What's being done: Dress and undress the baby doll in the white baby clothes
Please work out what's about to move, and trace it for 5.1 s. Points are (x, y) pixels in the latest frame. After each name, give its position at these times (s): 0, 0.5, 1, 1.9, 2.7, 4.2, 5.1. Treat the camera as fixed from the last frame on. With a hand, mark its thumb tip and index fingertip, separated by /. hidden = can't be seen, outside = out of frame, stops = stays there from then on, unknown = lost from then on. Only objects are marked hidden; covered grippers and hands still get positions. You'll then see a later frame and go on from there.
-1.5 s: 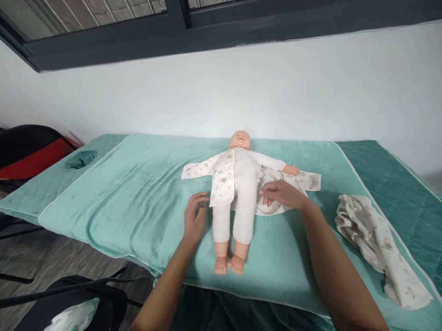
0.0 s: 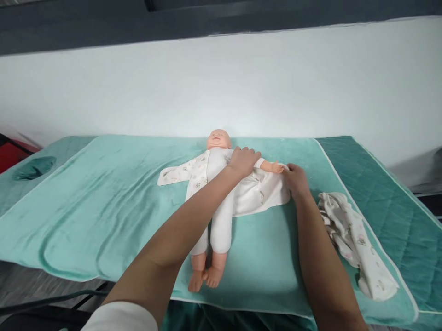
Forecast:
left hand: (249, 163)/(255, 160) (246, 163)/(249, 164) (248, 169)/(250, 164) (221, 154)/(230, 153) (215, 149)/(222, 147) (191, 217)/(194, 202) (189, 210)/(191, 204)
right hand: (276, 168)/(283, 174) (301, 157)/(304, 168) (282, 166)/(283, 173) (227, 203)/(229, 191) (232, 201)/(231, 202) (242, 210)/(247, 193) (256, 210)/(253, 203)

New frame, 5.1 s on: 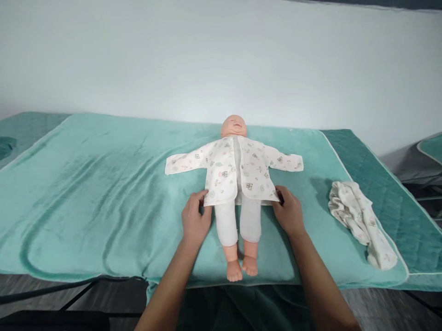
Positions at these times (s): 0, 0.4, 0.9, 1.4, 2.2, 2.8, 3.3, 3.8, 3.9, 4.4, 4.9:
baby doll: (236, 186) (236, 186) (238, 184) (241, 175) stops
white patterned baby shirt: (238, 169) (238, 169) (241, 168) (243, 161) stops
left hand: (209, 200)/(210, 193) (201, 193)/(201, 186) (218, 162)/(226, 165) (216, 151)/(221, 150) (171, 155)/(174, 148) (185, 156)/(183, 149) (207, 166)/(208, 160) (231, 197)/(230, 185) (226, 195)/(227, 185) (215, 191)/(214, 177) (219, 183)/(221, 182)
right hand: (275, 198)/(271, 191) (271, 204)/(268, 180) (266, 169)/(264, 165) (268, 159)/(262, 156) (299, 164)/(298, 159) (284, 162)/(292, 152) (295, 187)/(300, 174) (298, 222)/(303, 205) (281, 209)/(287, 193) (274, 193)/(277, 178) (268, 188)/(261, 181)

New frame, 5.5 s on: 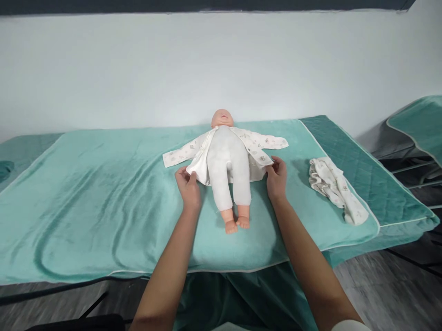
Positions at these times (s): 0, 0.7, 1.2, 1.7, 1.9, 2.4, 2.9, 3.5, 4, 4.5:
white patterned baby pants: (336, 187) (336, 187) (336, 187) (336, 187) (336, 187) (336, 187) (335, 182) (241, 242) outside (225, 311)
left hand: (194, 172)/(187, 168) (206, 173)/(201, 167) (202, 171)/(201, 172) (200, 174)/(197, 169) (202, 174)/(199, 169) (203, 175)/(199, 170) (218, 199)/(223, 197) (254, 222)/(246, 191) unknown
right hand: (268, 165)/(271, 158) (258, 166)/(258, 160) (266, 158)/(264, 158) (249, 173)/(251, 162) (254, 170)/(253, 166) (268, 169)/(271, 162) (325, 189)/(325, 184) (252, 213)/(265, 221) unknown

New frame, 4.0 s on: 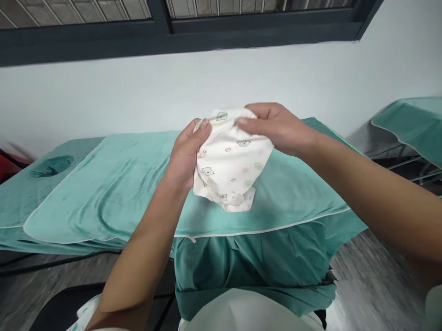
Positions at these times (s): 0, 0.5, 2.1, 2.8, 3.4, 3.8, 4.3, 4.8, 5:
white patterned baby pants: (229, 159) (235, 181) (239, 160) (237, 161) (238, 186) (242, 191) (243, 184) (242, 174) (241, 170)
left hand: (211, 123)/(215, 130) (231, 139)/(237, 145) (227, 141)/(234, 140) (240, 147)/(242, 150) (244, 180)/(246, 181) (246, 183)/(250, 187) (255, 181)/(255, 171) (249, 165)/(248, 161) (246, 160)/(245, 156)
right hand: (237, 117)/(247, 133) (237, 153)/(242, 154) (245, 143)/(235, 145) (238, 153)/(231, 149) (247, 180)/(244, 179) (246, 188)/(245, 184) (254, 176)/(252, 176) (254, 165)/(252, 166) (256, 158)/(257, 159)

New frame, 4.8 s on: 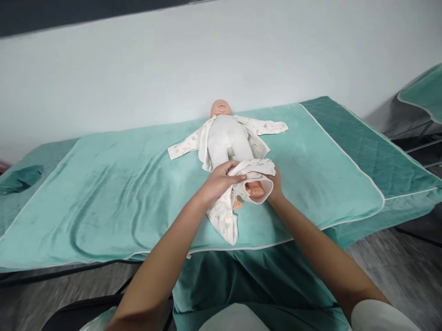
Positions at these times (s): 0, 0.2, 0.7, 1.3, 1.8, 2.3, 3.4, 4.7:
white patterned baby pants: (238, 191) (236, 186) (235, 184) (231, 178) (231, 179) (230, 181) (231, 176) (236, 209)
left hand: (249, 176)/(246, 168) (244, 167)/(243, 160) (236, 165)/(230, 163) (227, 142)/(224, 147) (225, 152)/(222, 153) (230, 155)/(224, 151) (224, 151)/(225, 148) (228, 216)/(223, 214)
right hand: (254, 170)/(252, 169) (258, 160)/(259, 160) (253, 154)/(252, 152) (226, 151)/(229, 153) (230, 148)/(231, 149) (226, 156)/(224, 156) (227, 160)/(222, 158) (233, 179)/(236, 182)

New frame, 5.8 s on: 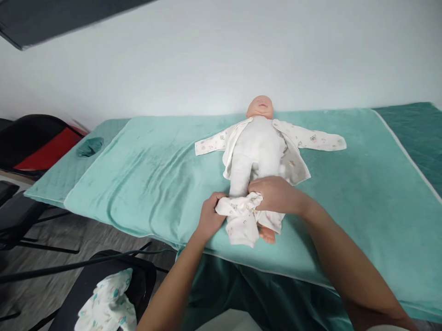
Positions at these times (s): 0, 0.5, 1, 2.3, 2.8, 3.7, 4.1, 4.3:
white patterned baby pants: (247, 217) (248, 204) (254, 198) (252, 201) stops
left hand: (231, 207)/(227, 202) (226, 184)/(229, 177) (227, 185)/(230, 181) (215, 140)/(215, 145) (211, 151)/(210, 152) (231, 155)/(235, 154) (230, 159)/(233, 156) (231, 161)/(233, 162)
right hand: (251, 204)/(259, 202) (247, 187)/(252, 191) (269, 160)/(266, 175) (289, 148)/(293, 144) (303, 140)/(302, 151) (284, 149)/(286, 152) (302, 144)/(305, 150) (319, 144)/(320, 151)

